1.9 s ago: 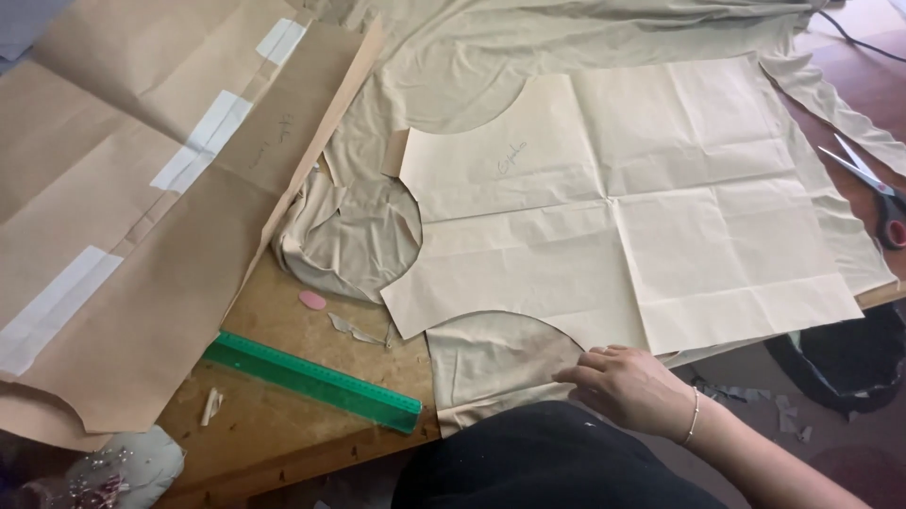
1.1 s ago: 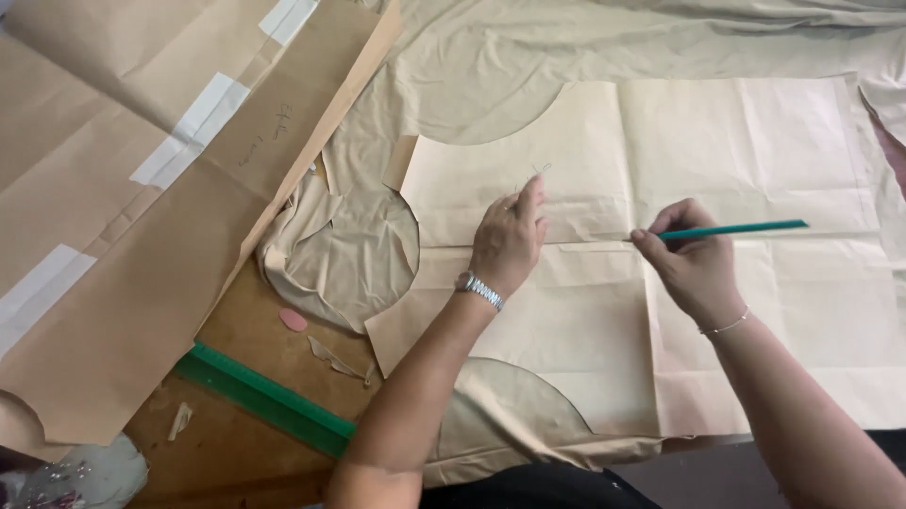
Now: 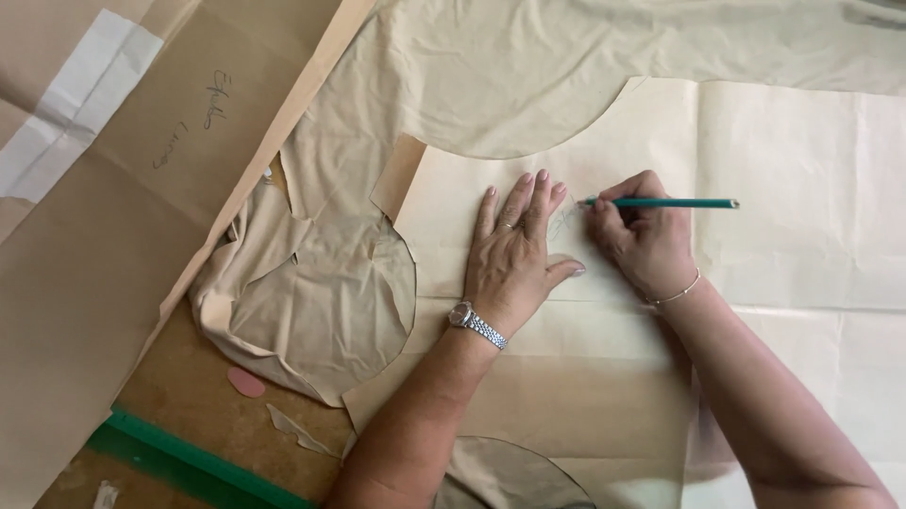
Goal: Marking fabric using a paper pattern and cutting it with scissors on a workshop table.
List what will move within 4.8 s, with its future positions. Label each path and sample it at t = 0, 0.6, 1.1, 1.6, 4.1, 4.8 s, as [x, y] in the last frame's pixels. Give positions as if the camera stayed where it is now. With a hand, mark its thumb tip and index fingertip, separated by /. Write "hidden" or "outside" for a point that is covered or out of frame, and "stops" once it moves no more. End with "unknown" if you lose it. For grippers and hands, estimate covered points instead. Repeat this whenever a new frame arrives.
teal pencil: [660, 204] [649, 225] [665, 211] [651, 216] hidden hidden
left hand: [578, 272]/[544, 174] [580, 272]/[546, 175] [581, 273]/[549, 176] [582, 272]/[549, 174] outside outside
right hand: [586, 219]/[590, 209] [592, 227]/[595, 218] [599, 219]/[602, 208] [586, 226]/[591, 216] outside outside

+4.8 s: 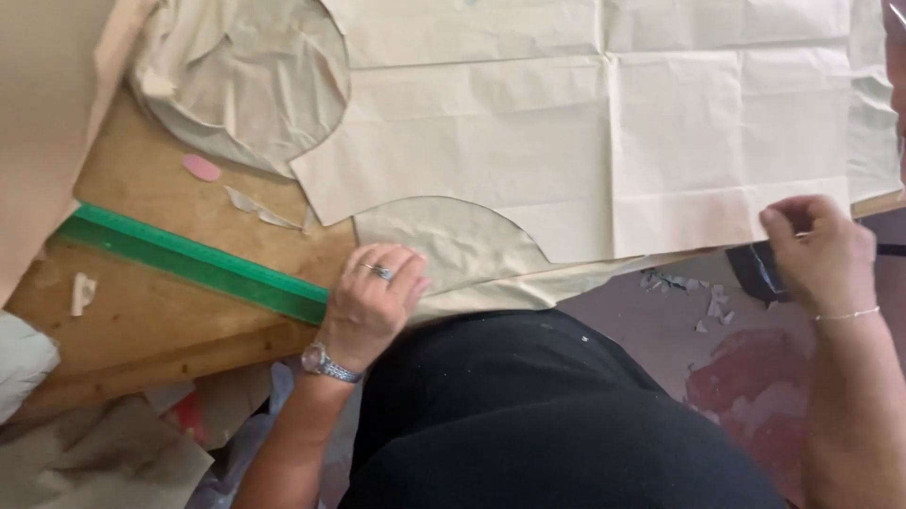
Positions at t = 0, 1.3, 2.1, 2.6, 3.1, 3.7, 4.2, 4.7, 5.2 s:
light tan paper bodice pattern: [606, 54] [644, 34] [637, 34] [649, 62] [615, 54] stops
large beige fabric: [248, 78] [248, 78] [248, 78] [248, 78] [248, 78] outside outside outside outside
left hand: [431, 277]/[424, 258] [581, 270]/[586, 266] [453, 183]/[455, 193] [473, 229]/[468, 229] [309, 80]/[294, 49] outside outside outside outside
right hand: [764, 215]/[774, 218] [859, 162]/[874, 137] [837, 177]/[841, 142] unknown

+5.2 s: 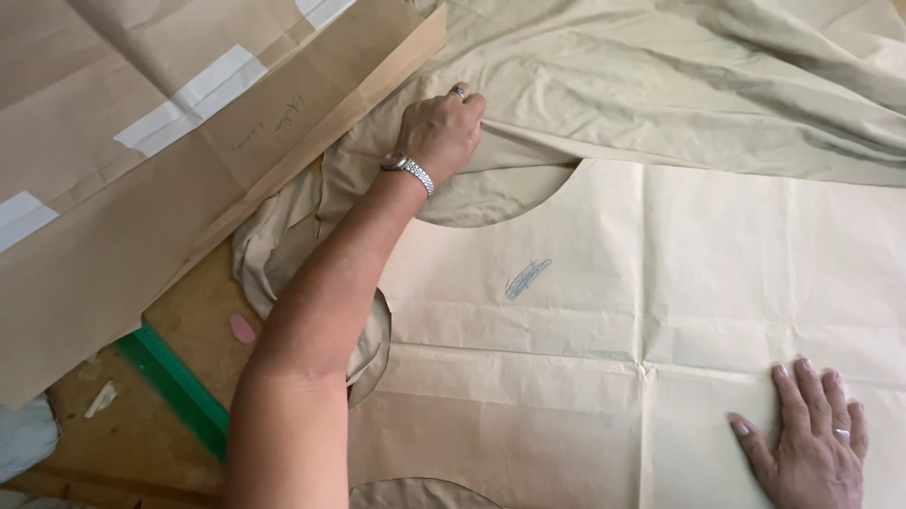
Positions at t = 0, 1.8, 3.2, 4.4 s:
large beige fabric: [602, 85] [552, 111] [501, 139] [576, 119]
left hand: [468, 120]/[467, 119] [367, 224]/[381, 210] [259, 241]/[263, 237] [444, 222]/[443, 188]

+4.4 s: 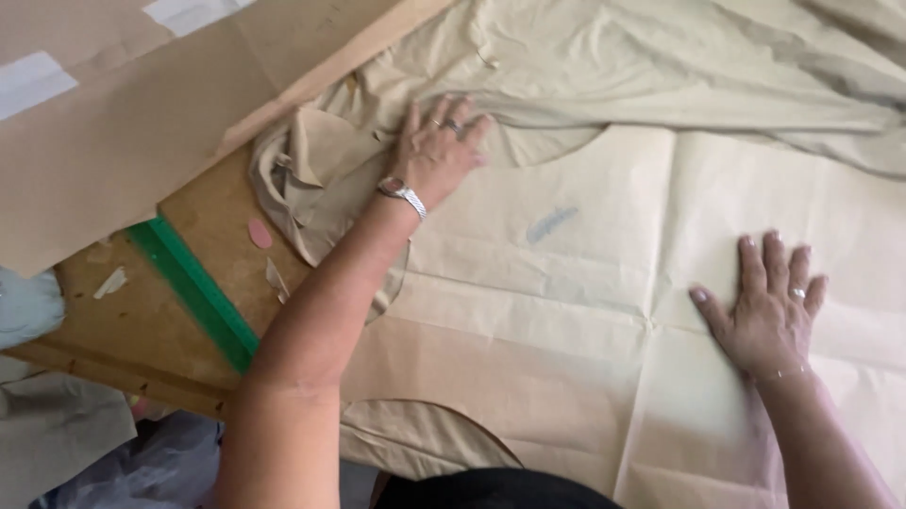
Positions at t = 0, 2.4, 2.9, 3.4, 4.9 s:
light tan paper bodice pattern: [650, 324] [690, 355] [690, 356] [677, 303] [682, 326]
large beige fabric: [630, 64] [371, 255] stops
left hand: [476, 155]/[480, 118] [498, 431]/[491, 429] [488, 421]/[486, 421] [493, 424]/[499, 417] [609, 502]/[630, 420]

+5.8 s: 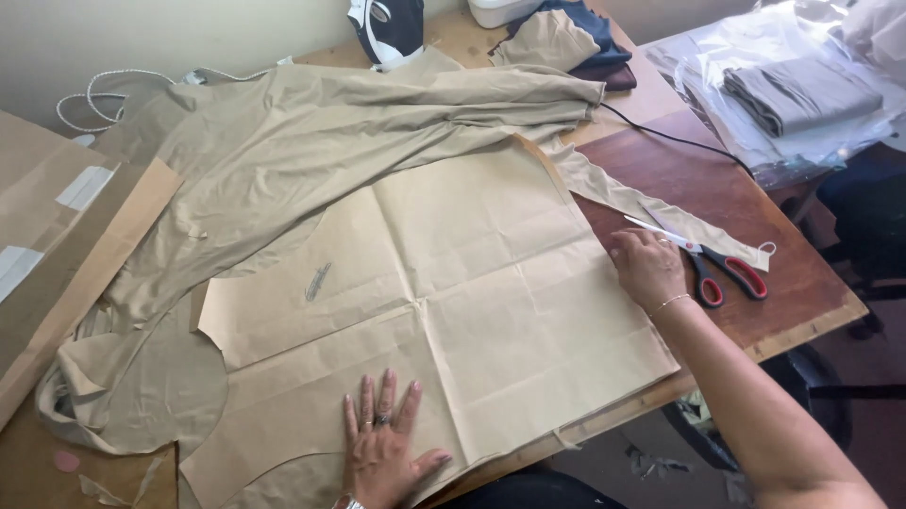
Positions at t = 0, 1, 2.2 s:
large beige fabric: [319, 148] [358, 121] [334, 138]
left hand: [449, 452]/[416, 383] [438, 401]/[428, 370] [460, 449]/[424, 375]
right hand: [617, 251]/[613, 240] [556, 126]/[556, 124] [503, 190]/[497, 155]

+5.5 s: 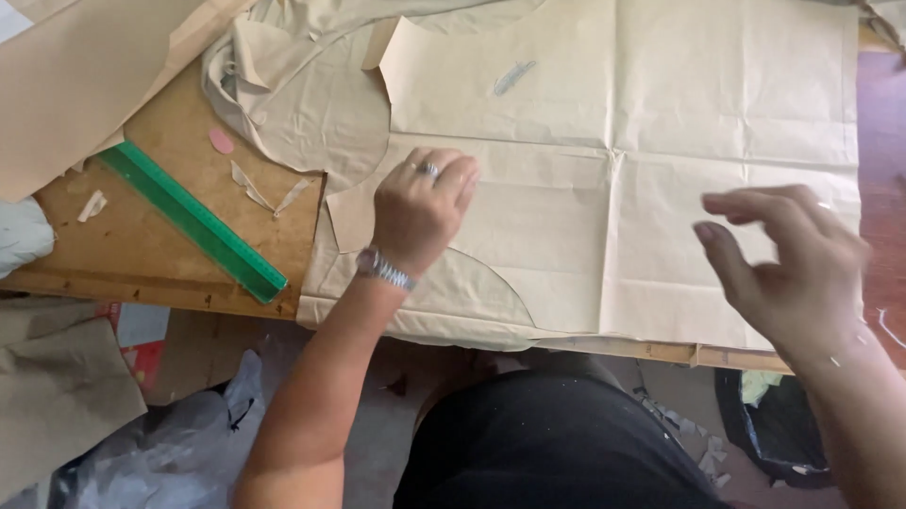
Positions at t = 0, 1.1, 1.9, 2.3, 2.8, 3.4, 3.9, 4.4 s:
left hand: [473, 174]/[469, 180] [482, 182]/[424, 133] [492, 139]/[439, 90] [479, 101]/[415, 54] [474, 99]/[419, 54] [396, 144]/[398, 112] [447, 234]/[427, 181] [445, 233]/[427, 180]
right hand: [701, 226]/[715, 210] [570, 162]/[559, 146] [567, 166]/[556, 145] [570, 167]/[561, 141] [578, 209]/[608, 146] [577, 212]/[609, 149] [577, 209]/[610, 147] [643, 258]/[679, 196]

